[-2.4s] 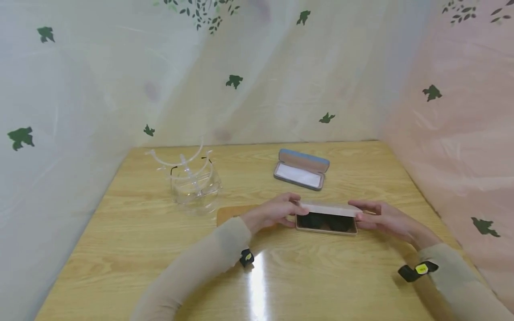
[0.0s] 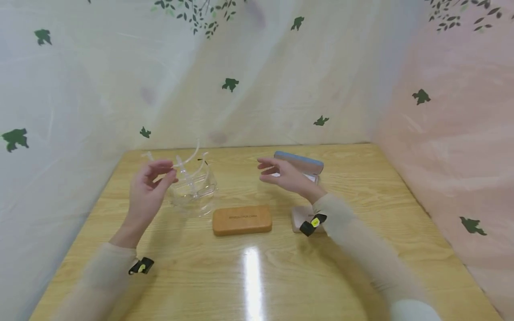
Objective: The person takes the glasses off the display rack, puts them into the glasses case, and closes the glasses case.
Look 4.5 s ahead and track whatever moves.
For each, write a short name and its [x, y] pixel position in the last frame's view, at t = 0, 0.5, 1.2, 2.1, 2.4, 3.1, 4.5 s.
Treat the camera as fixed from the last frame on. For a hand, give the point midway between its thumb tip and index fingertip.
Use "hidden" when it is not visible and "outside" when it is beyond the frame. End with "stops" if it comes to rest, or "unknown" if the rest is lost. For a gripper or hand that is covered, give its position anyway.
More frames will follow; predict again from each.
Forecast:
thin wire-frame glasses: [193, 188] [193, 188] [193, 188] [192, 190] [192, 191] [196, 198] [275, 191]
left hand: [175, 168] [150, 186] [162, 194] [164, 196] [163, 195] [177, 202] [250, 185]
right hand: [259, 168] [228, 175] [214, 179] [215, 181] [215, 179] [220, 175] [303, 178]

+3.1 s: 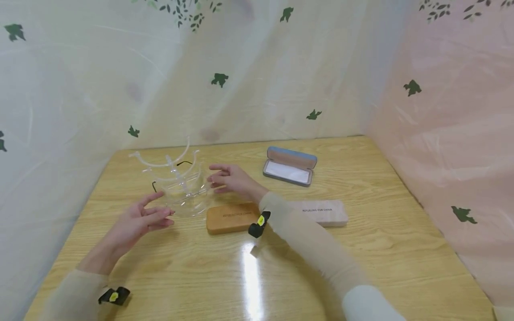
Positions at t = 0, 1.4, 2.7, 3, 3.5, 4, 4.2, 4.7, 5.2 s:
thin wire-frame glasses: [188, 197] [268, 187] [272, 183] stops
left hand: [168, 203] [243, 183] [247, 178] [247, 178] [251, 179] [252, 175] [252, 176] [254, 184] [255, 183]
right hand: [212, 173] [296, 174] stops

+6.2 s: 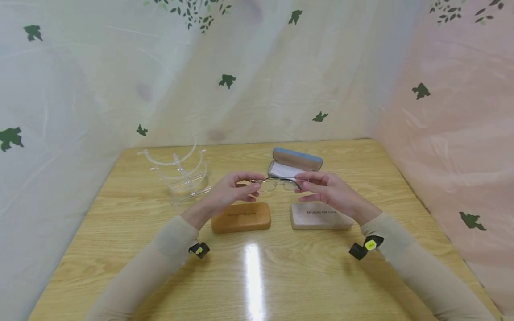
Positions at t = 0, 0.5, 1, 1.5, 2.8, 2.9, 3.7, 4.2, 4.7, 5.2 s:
thin wire-frame glasses: [279, 183] [280, 184] [287, 178] [293, 171] stops
left hand: [264, 184] [264, 185] [269, 176] [278, 164] [277, 166] [276, 166] [272, 165] [271, 157] [273, 159] [274, 161]
right hand: [300, 182] [300, 184] [307, 177] [311, 170] [312, 171] [312, 170] [314, 168] [316, 156] stops

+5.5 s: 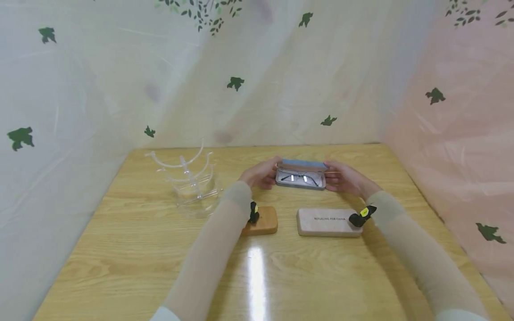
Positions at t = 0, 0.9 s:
left hand: [281, 165] [281, 176]
right hand: [324, 165] [320, 175]

